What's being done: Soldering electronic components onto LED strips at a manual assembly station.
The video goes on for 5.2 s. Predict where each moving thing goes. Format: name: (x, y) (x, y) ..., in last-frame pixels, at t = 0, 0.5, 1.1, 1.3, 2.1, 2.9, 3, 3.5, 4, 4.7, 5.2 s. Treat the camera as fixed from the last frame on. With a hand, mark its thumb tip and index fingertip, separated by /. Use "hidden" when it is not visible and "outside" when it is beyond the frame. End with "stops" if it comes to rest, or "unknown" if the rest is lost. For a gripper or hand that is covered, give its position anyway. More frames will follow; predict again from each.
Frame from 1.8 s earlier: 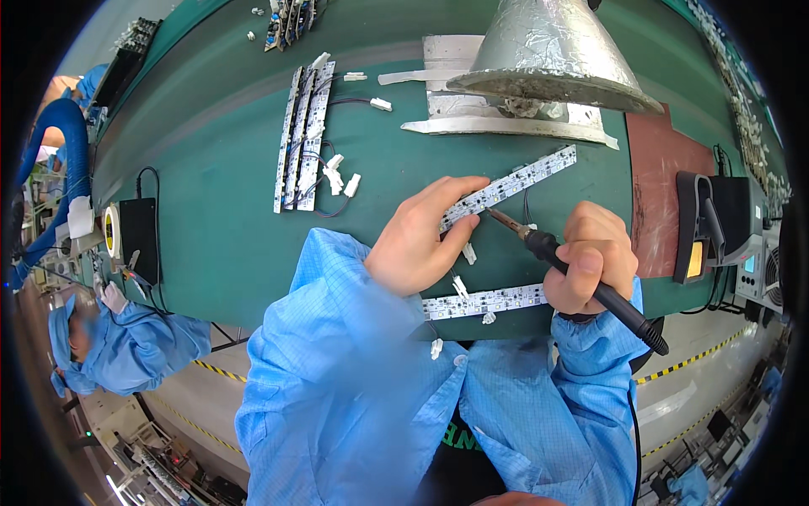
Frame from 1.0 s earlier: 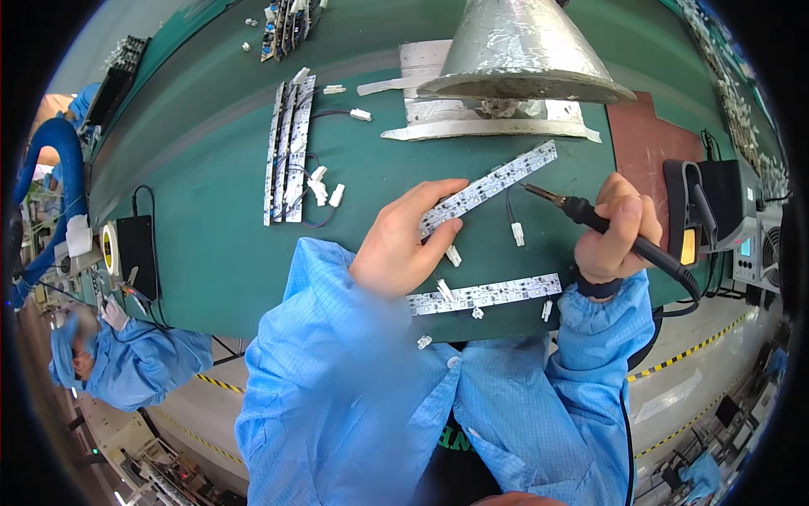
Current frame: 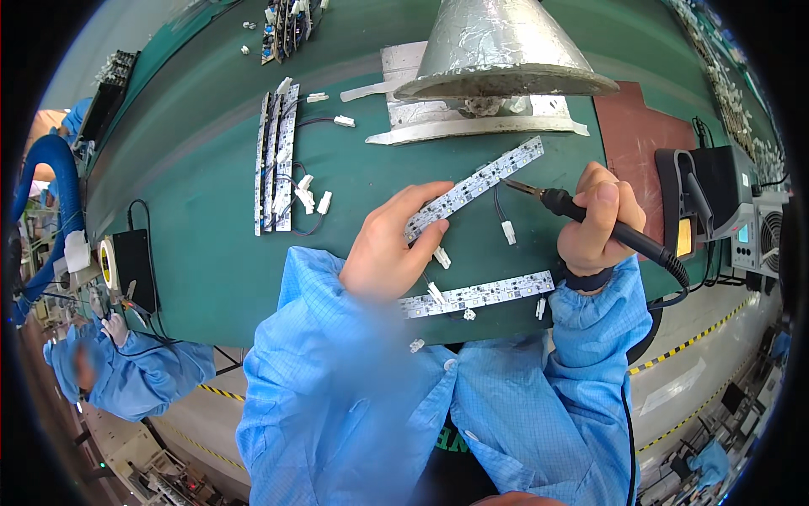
black soldering iron: (585, 215) (626, 186) (626, 186) (624, 189) (631, 170) (630, 161) (632, 161) (632, 155) (633, 155) (636, 163) (651, 192)
white LED strip with connectors: (475, 186) (475, 187) (475, 186) (473, 189) (439, 166) (445, 147) (439, 142) (451, 135) (454, 129) (393, 171) (343, 211)
left hand: (441, 222)/(447, 186) (440, 229)/(443, 194) (440, 225)/(446, 190) (438, 228)/(444, 194) (399, 216)/(393, 175) (385, 201)/(386, 174) (381, 196)/(378, 169) (389, 198)/(378, 172) (388, 204)/(382, 174) (327, 228)/(337, 203) (306, 269)/(300, 246)
right hand: (605, 183)/(589, 209) (646, 157)/(625, 173) (642, 153)/(619, 167) (639, 155)/(616, 169) (639, 144)/(616, 166) (638, 137)/(617, 158) (639, 137)/(618, 158) (642, 134)/(617, 156) (642, 132)/(618, 154) (645, 140)/(620, 159) (664, 165)/(648, 172)

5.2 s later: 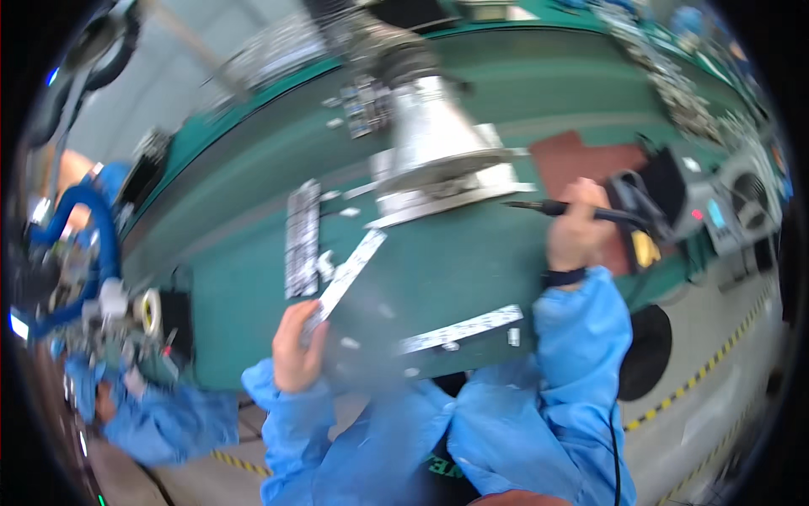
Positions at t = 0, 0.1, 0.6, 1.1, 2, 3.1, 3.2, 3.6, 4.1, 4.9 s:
black soldering iron: (579, 211) (569, 208) (564, 204) (564, 207) (572, 209) (570, 208) (566, 206) (564, 208) (577, 195) (578, 192)
white LED strip with connectors: (345, 278) (317, 281) (276, 243) (274, 243) hidden hidden hidden hidden (275, 246) (275, 246)
bunch of wired LED strips: (367, 106) (367, 106) (367, 106) (367, 106) (367, 106) (404, 78) (388, 79) (374, 72) (254, 132) (435, 277)
left hand: (320, 323)/(315, 304) (298, 330)/(291, 312) (278, 277)/(273, 260) (270, 254)/(262, 232) (339, 126)/(335, 129) (427, 100)/(398, 70) (403, 96)/(377, 70) (375, 68)/(357, 65) (260, 126)/(265, 135) (403, 319)/(406, 268)
right hand: (583, 184)/(571, 196) (577, 181)/(566, 197) (576, 175)/(564, 193) (578, 176)/(566, 195) (570, 179)/(556, 204) (583, 181)/(570, 207) (578, 179)/(566, 205) (576, 180)/(564, 204) (593, 166)/(577, 188) (592, 168)/(575, 181)

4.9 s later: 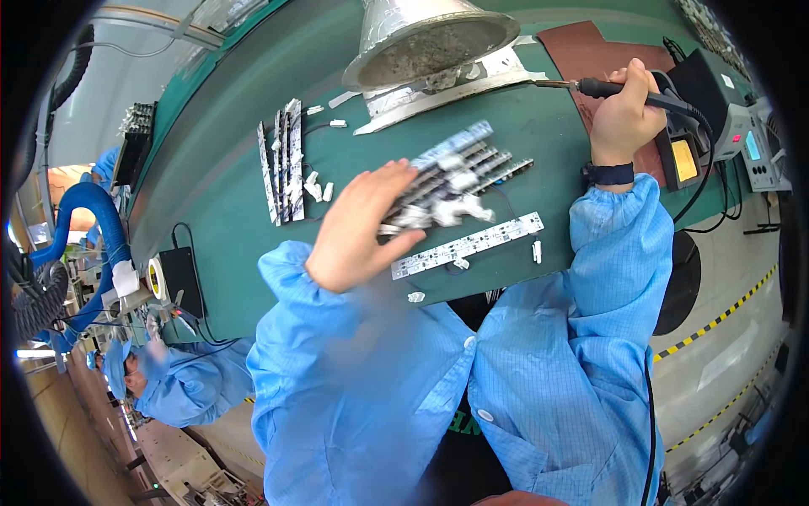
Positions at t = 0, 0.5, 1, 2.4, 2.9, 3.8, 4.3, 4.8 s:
black soldering iron: (617, 91) (617, 94) (605, 117) (471, 167) (535, 143) (528, 136) (572, 118) (571, 112)
white LED strip with connectors: hidden (440, 159) (437, 138) (429, 146) (431, 148) stops
left hand: (413, 235)/(412, 173) (380, 200)/(376, 172) (399, 168)/(396, 143) (405, 188)/(397, 155) (404, 189)/(397, 158) (402, 189)/(394, 159) stops
right hand: (632, 65)/(612, 78) (632, 67)/(616, 82) (644, 83)/(626, 119) (474, 145)/(483, 154) (561, 108)/(547, 135) (540, 98)/(537, 129) (597, 76)/(582, 110) (579, 73)/(569, 100)

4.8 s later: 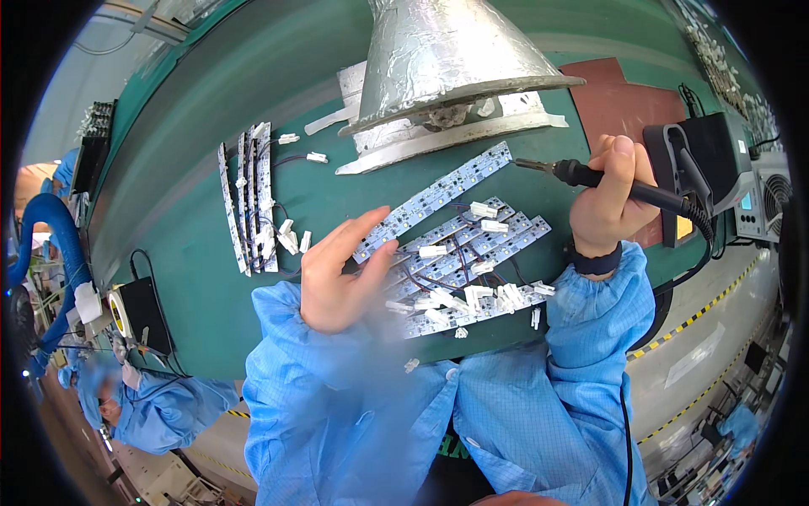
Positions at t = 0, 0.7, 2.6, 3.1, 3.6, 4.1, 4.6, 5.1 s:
black soldering iron: (599, 181) (599, 179) (664, 280) (658, 281) (651, 301) (631, 318) (644, 304) (632, 313)
white LED strip with connectors: (434, 199) (433, 198) (504, 368) (487, 359) (454, 322) (467, 322) (480, 313) (496, 346)
left hand: (387, 247)/(382, 211) (388, 246)/(380, 211) (466, 400)/(494, 361) (473, 376)/(496, 344) (468, 345)/(475, 321) (484, 347)/(483, 311) (413, 368)/(417, 313) (454, 379)/(476, 344)
right hand: (619, 141)/(596, 164) (615, 139)/(592, 157) (682, 287)/(678, 272) (677, 285)/(673, 276) (678, 300)/(667, 284) (659, 313)/(645, 295) (667, 304)/(661, 279) (658, 312)/(641, 290)

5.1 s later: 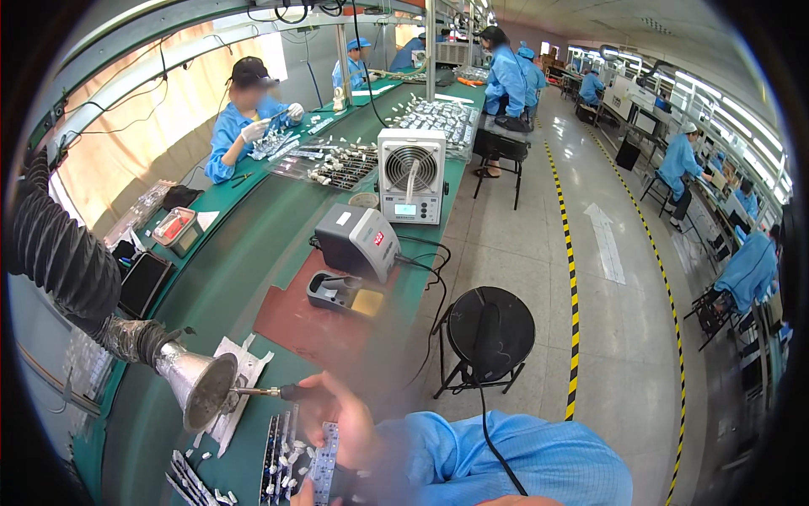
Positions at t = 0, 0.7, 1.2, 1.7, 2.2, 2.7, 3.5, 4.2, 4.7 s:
black soldering iron: (312, 395) (371, 356) (370, 356) (368, 357) (366, 359) (362, 353) (356, 359) (348, 346) (258, 364)
stack of wired LED strips: (192, 483) (192, 483) (192, 483) (187, 489) (158, 444) (142, 412) stops
white LED strip with connectors: (324, 468) outside (193, 503) hidden hidden hidden hidden hidden hidden
white LED strip with connectors: hidden (271, 458) (271, 458) (271, 458) (271, 458) (271, 458) (278, 445) (262, 438) (254, 436)
left hand: (333, 500)/(303, 473) outside outside outside (205, 470)/(168, 444) (177, 447)/(161, 440) (287, 455)/(274, 431) (255, 458)/(254, 453) (248, 458)/(245, 445)
right hand: (329, 376)/(302, 384) (384, 353)/(367, 347) (380, 353)/(366, 350) (379, 353)/(363, 348) (380, 358)/(364, 352) (373, 358)/(365, 346) (362, 363)/(355, 353) (356, 337)/(353, 340) (248, 336)/(267, 355)

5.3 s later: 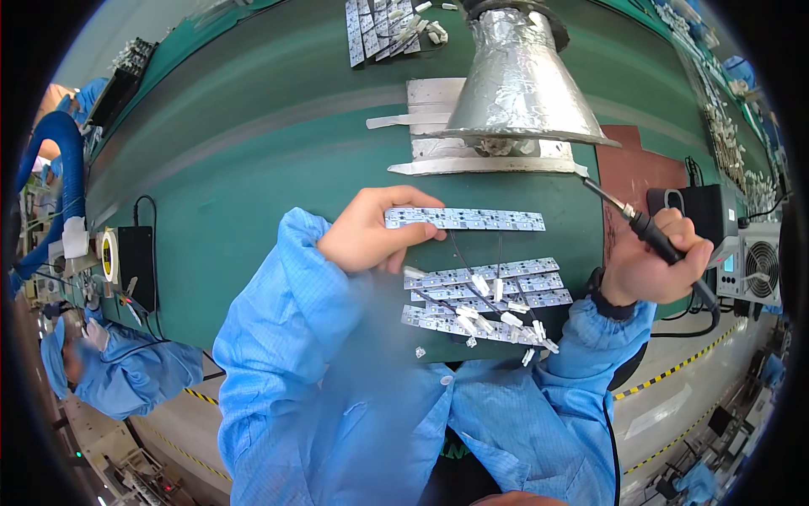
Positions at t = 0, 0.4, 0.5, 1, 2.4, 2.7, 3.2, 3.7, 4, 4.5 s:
black soldering iron: (660, 243) (648, 247) (612, 260) (534, 266) (590, 243) (581, 240) (579, 237) (612, 231) (623, 217) (619, 215)
white LED strip with connectors: (465, 219) (478, 201) stops
left hand: (429, 228)/(439, 215) (442, 222)/(453, 199) (445, 224)/(455, 196) (447, 226)/(456, 200) (451, 232)/(460, 197) (450, 230)/(459, 197) (451, 229)/(459, 199) (450, 229)/(459, 197) (447, 229)/(455, 198) (445, 229)/(453, 200)
right hand: (704, 245)/(673, 251) (696, 252)/(662, 254) (666, 266)/(629, 262) (550, 252)/(545, 256) (618, 225)/(596, 233) (604, 218)/(586, 230) (601, 217)/(585, 230) (645, 209)/(620, 226) (649, 191)/(627, 206) (636, 186)/(615, 200)

